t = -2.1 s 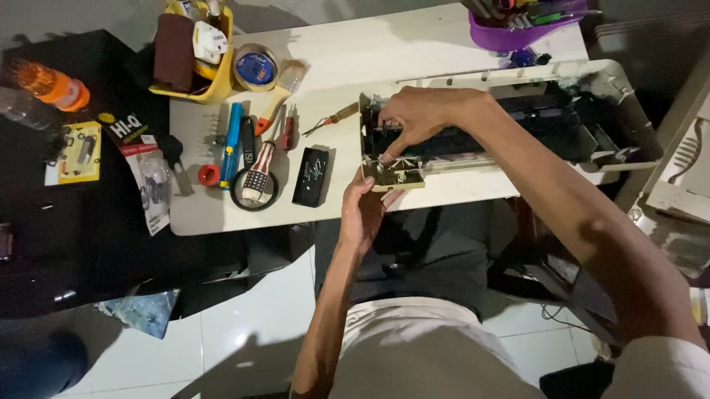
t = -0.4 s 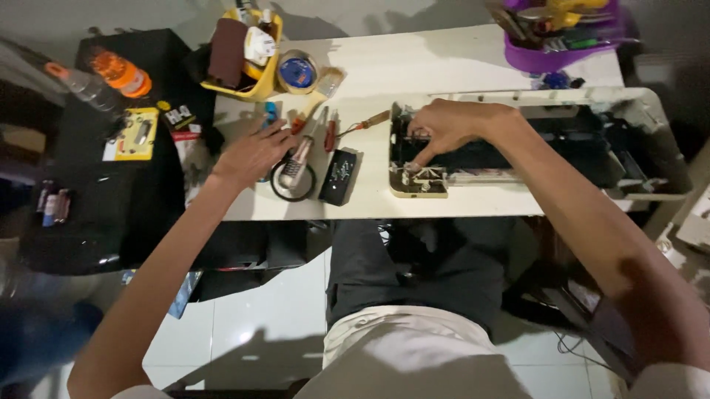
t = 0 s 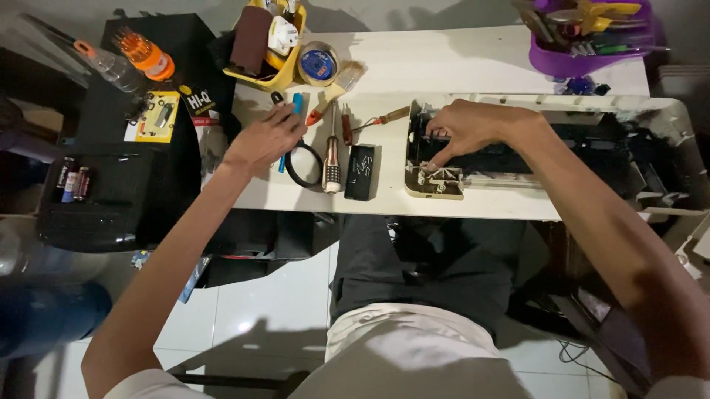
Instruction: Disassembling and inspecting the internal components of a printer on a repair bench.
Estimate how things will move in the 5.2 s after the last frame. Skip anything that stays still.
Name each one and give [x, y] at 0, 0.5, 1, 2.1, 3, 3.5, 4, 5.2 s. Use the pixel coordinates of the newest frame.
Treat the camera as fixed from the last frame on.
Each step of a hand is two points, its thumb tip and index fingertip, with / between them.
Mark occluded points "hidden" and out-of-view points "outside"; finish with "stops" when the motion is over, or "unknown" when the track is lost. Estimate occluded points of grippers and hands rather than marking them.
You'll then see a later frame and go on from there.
beige printer chassis with black internals: [555, 151] [554, 147] [557, 152] [555, 154] [550, 156] [556, 149] [554, 154] [529, 159]
black magnifying glass: [297, 153] [342, 154] [410, 190] [402, 198] [300, 160] stops
left hand: [291, 131]/[297, 130] [294, 148]/[319, 139] [367, 193]/[392, 171] [359, 203]/[375, 186] [297, 182]/[286, 166] [299, 188]/[290, 173] [389, 211]/[377, 185] [421, 189]/[415, 150]

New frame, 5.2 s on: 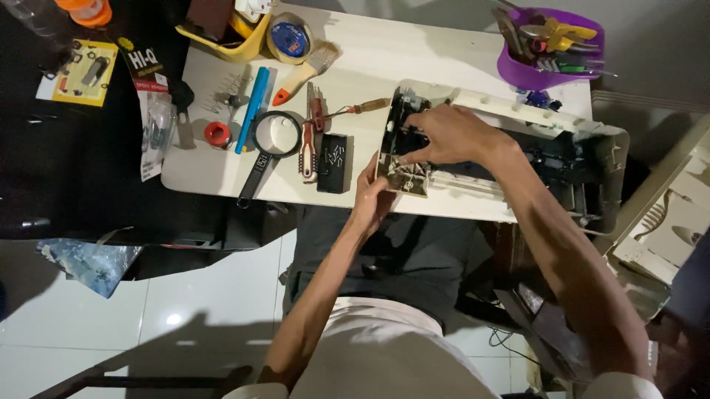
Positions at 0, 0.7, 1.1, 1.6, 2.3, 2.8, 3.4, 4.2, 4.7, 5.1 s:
beige printer chassis with black internals: [499, 164] [500, 157] [499, 154] [518, 152] [526, 154] [523, 153] [520, 171] [457, 229] [448, 244] [460, 257]
left hand: [394, 184]/[390, 144] [391, 188]/[386, 145] [398, 178]/[393, 149] [399, 167]/[398, 143] [411, 186]/[403, 162] [400, 182]/[396, 156] [382, 175]/[387, 160] [349, 165]/[349, 149] [427, 164]/[424, 133] [474, 189]/[462, 150]
right hand: [401, 162]/[406, 123] [406, 170]/[408, 134] [401, 163]/[404, 133] [403, 151]/[405, 125] [407, 171]/[405, 131] [402, 164]/[412, 139] [395, 160]/[402, 142] [379, 156]/[397, 143] [432, 165]/[453, 151] [462, 185]/[476, 169]

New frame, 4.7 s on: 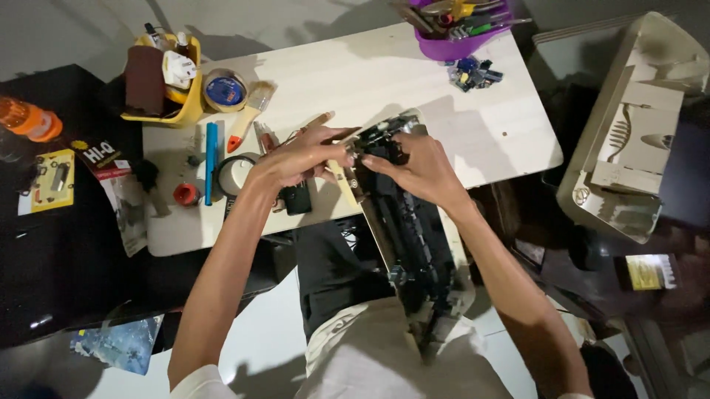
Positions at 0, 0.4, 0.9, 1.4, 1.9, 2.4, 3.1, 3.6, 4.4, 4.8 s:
beige printer chassis with black internals: [410, 227] [427, 236] [433, 235] [432, 236] [437, 225] stops
left hand: [356, 164]/[357, 135] [403, 172]/[395, 139] [410, 184]/[400, 134] [397, 199]/[392, 143] [405, 199]/[398, 139] [407, 199]/[398, 142] [406, 199]/[392, 145] stops
right hand: [369, 161]/[393, 142] [408, 170]/[422, 150] [424, 175]/[424, 165] [407, 179]/[428, 157] [409, 176]/[424, 160] [412, 171]/[416, 157] [415, 166]/[424, 155] [411, 174]/[432, 156] [415, 177]/[420, 164] [410, 177]/[418, 154]

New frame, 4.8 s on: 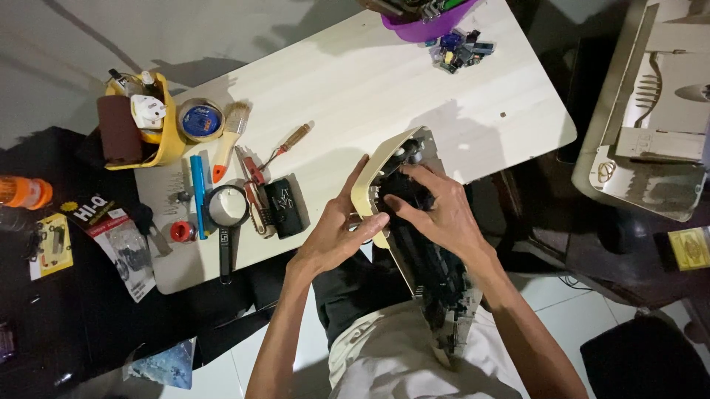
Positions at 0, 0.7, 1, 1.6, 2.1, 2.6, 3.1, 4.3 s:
beige printer chassis with black internals: [422, 244] [422, 243] [427, 248] [436, 258] [435, 263] [438, 268] [436, 259] [420, 249]
left hand: [383, 221]/[367, 164] [392, 222]/[366, 156] [399, 220]/[374, 146] [399, 219]/[375, 152] [394, 220]/[373, 154] [398, 221]/[377, 156] [402, 219]/[377, 154] [338, 217]/[354, 159]
right hand: [384, 197]/[392, 167] [387, 192]/[399, 162] [397, 192]/[400, 160] [396, 195]/[407, 169] [387, 204]/[408, 162] [393, 205]/[400, 171] [388, 203]/[410, 160] [399, 207]/[420, 167]

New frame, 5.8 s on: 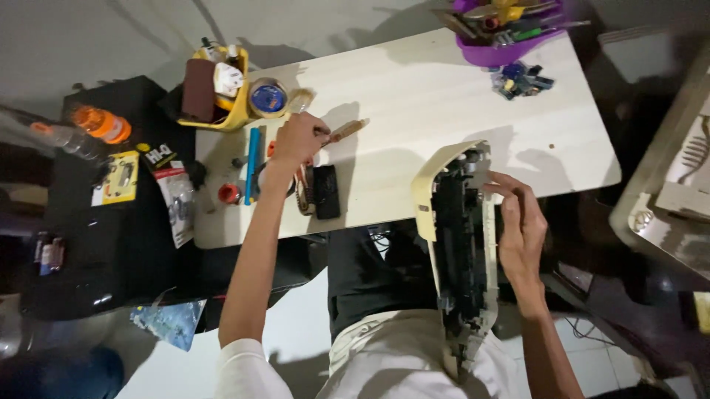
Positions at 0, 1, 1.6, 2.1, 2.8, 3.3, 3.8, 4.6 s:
left hand: [328, 137]/[330, 133] [333, 143]/[335, 140] [336, 140]/[334, 135] [335, 149]/[332, 143] [339, 149]/[333, 149] [341, 154]/[337, 150] [320, 134]/[323, 128] [395, 246]/[380, 228]
right hand: [515, 197]/[496, 176] [527, 198]/[507, 180] [416, 249]/[402, 246] [331, 207]/[336, 173] [337, 203]/[340, 181] [338, 201]/[342, 180] [339, 205]/[342, 174] [394, 254]/[398, 246]

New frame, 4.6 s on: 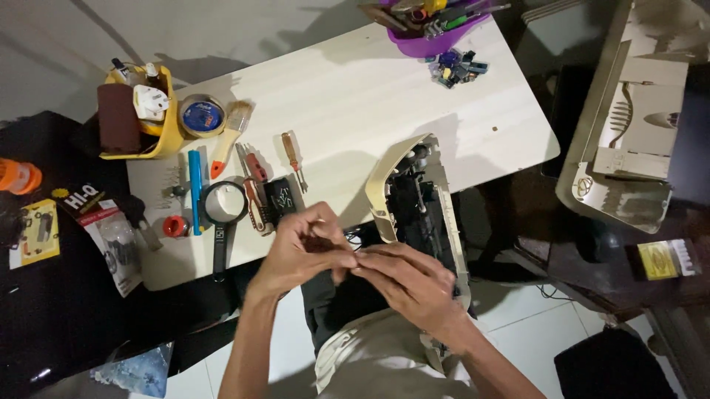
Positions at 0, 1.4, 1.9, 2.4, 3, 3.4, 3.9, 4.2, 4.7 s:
beige printer chassis with black internals: [422, 227] [426, 242] stops
left hand: [354, 261]/[336, 244] [403, 221]/[382, 176] stops
right hand: [355, 269]/[356, 262] [430, 166]/[436, 163] [425, 165]/[430, 162] stops

